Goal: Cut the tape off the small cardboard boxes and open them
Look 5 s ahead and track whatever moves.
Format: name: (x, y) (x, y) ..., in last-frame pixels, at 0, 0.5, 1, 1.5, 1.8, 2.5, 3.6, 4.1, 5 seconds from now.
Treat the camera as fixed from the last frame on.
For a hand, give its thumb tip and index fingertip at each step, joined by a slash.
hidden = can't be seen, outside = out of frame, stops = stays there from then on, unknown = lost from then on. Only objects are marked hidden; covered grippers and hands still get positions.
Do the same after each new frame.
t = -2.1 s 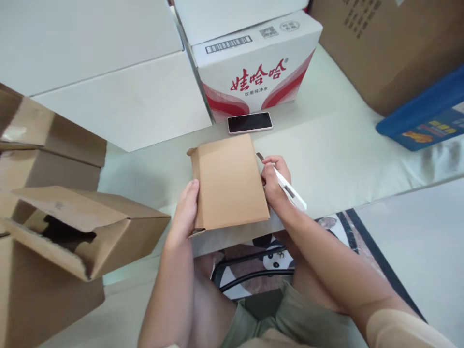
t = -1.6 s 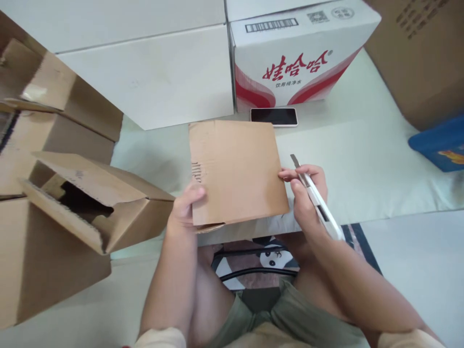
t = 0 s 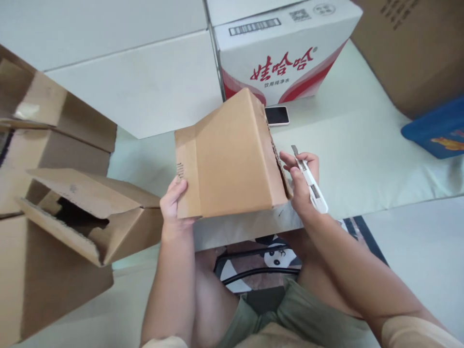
small brown cardboard box: (231, 158) (238, 183) (239, 180) (239, 183) (239, 183) (238, 183) (240, 183) (241, 180) (239, 174)
white utility knife: (310, 182) (335, 187) (331, 189) (324, 183) (326, 184) (325, 180) (323, 180) (322, 178) (319, 181)
left hand: (186, 178)/(190, 173) (194, 183)/(198, 177) (197, 187)/(200, 180) (200, 189)/(200, 184) (200, 189)/(201, 184) (200, 190)/(201, 182) (201, 192)/(202, 184) (202, 192)/(203, 183) (203, 186)/(200, 183)
right hand: (292, 168)/(296, 161) (320, 164)/(314, 155) (313, 163)/(301, 156) (312, 159)/(301, 152) (315, 159)/(302, 152) (315, 156)/(298, 149) (314, 159)/(299, 147) (310, 158)/(296, 147) (305, 159)/(283, 158)

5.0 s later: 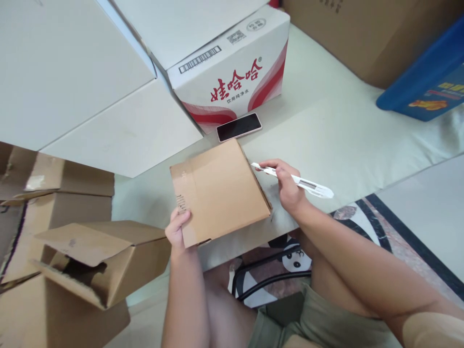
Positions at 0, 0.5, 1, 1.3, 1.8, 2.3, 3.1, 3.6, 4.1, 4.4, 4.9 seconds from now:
small brown cardboard box: (220, 192) (227, 198) stops
white utility knife: (296, 181) (288, 177) (288, 177) (288, 178) (295, 179) (292, 177) (291, 177) (290, 177) (288, 178) stops
left hand: (190, 211)/(189, 207) (193, 214)/(196, 206) (195, 212)/(196, 208) (196, 212)/(198, 206) (197, 211)/(198, 206) (199, 211)/(200, 206) (199, 212)/(201, 206) (198, 211)/(201, 205) stops
right hand: (274, 164)/(259, 166) (268, 161)/(261, 155) (267, 161)/(262, 157) (266, 164)/(262, 159) (268, 166)/(266, 166) (269, 160)/(266, 161) (267, 162)/(265, 160) (266, 163)/(264, 161) (264, 164)/(263, 161) (263, 166)/(263, 161) (262, 168)/(261, 161)

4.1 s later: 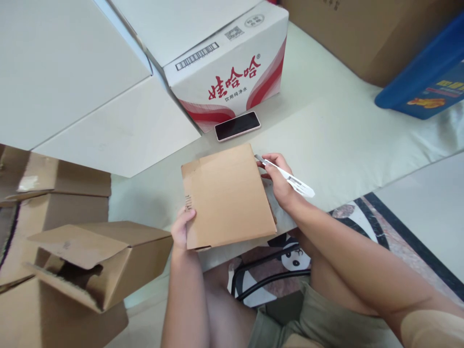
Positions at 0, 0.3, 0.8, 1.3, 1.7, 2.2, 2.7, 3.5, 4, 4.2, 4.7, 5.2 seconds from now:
white utility knife: (287, 177) (286, 178) (285, 179) (284, 179) (283, 180) (285, 175) (280, 176) (274, 174) (274, 171) (275, 172) (282, 172) (307, 158)
left hand: (196, 209)/(199, 203) (196, 209)/(198, 203) (197, 208)/(199, 202) (197, 209)/(199, 202) (198, 209)/(200, 203) (198, 208)/(200, 204) (198, 207)/(199, 200) (195, 200)/(195, 196) (196, 200)/(198, 196) (197, 200)/(199, 195) (197, 200)/(199, 196) (205, 206)/(204, 208)
right hand: (263, 164)/(262, 160) (262, 165)/(261, 160) (261, 167)/(260, 160) (260, 169)/(260, 161) (260, 169)/(259, 161) (264, 161)/(264, 158) (260, 163)/(263, 156) (252, 163)/(252, 160) (251, 160)/(251, 158) (251, 163)/(252, 160) (255, 166)/(255, 164) (270, 146)/(270, 145)

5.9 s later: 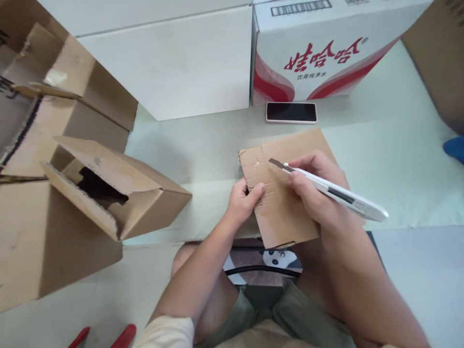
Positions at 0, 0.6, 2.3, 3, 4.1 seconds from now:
small brown cardboard box: (290, 191) (295, 189) (289, 185) (286, 185) (282, 185)
white utility knife: (330, 190) (307, 180) hidden (348, 172) (334, 177)
left hand: (268, 184)/(266, 184) (265, 181)/(265, 176) (271, 200)/(273, 189) (265, 197)/(264, 184) (265, 197)/(263, 184)
right hand: (288, 172)/(288, 171) (275, 168)/(272, 158) unknown

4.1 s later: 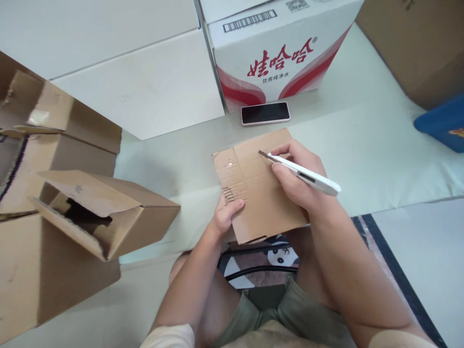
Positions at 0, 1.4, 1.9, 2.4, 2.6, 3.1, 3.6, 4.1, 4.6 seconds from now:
small brown cardboard box: (262, 186) (245, 162) (246, 152) (223, 153) (217, 155) (228, 165) (285, 200) (284, 201) (280, 203)
white utility knife: (302, 173) (316, 159) (310, 162) (285, 179) (288, 167) (291, 172) (339, 127) (321, 150) (335, 156)
left hand: (245, 200)/(246, 187) (197, 179)/(207, 173) (212, 173)/(230, 174) (184, 173)/(207, 167) (162, 173)/(190, 160) (207, 197)/(203, 168) (273, 234)/(268, 196) (280, 237)/(279, 202) (269, 239)/(274, 197)
right hand: (273, 165)/(272, 159) (295, 140)/(297, 142) (285, 157)/(285, 144) (254, 191)/(258, 162) (260, 166)/(269, 153) (262, 166)/(263, 165) (345, 125)/(333, 119) (275, 142)/(271, 147) (278, 152)/(277, 157)

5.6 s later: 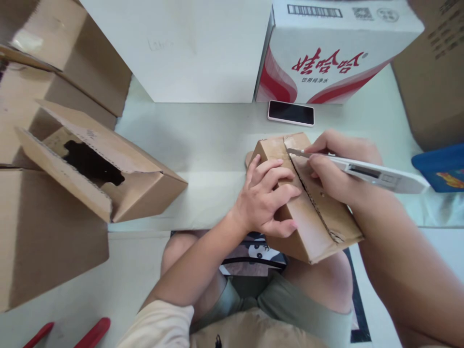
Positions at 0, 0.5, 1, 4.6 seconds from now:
small brown cardboard box: (306, 198) (305, 197) (299, 214) (263, 150)
white utility knife: (362, 171) (403, 196) (352, 215) (323, 177)
left hand: (301, 232)/(297, 195) (295, 217)/(292, 191) (308, 232)/(304, 226) (252, 183)/(239, 165)
right hand: (313, 159)/(311, 165) (387, 179)/(375, 184) (323, 185)/(316, 184) (302, 169)/(321, 169)

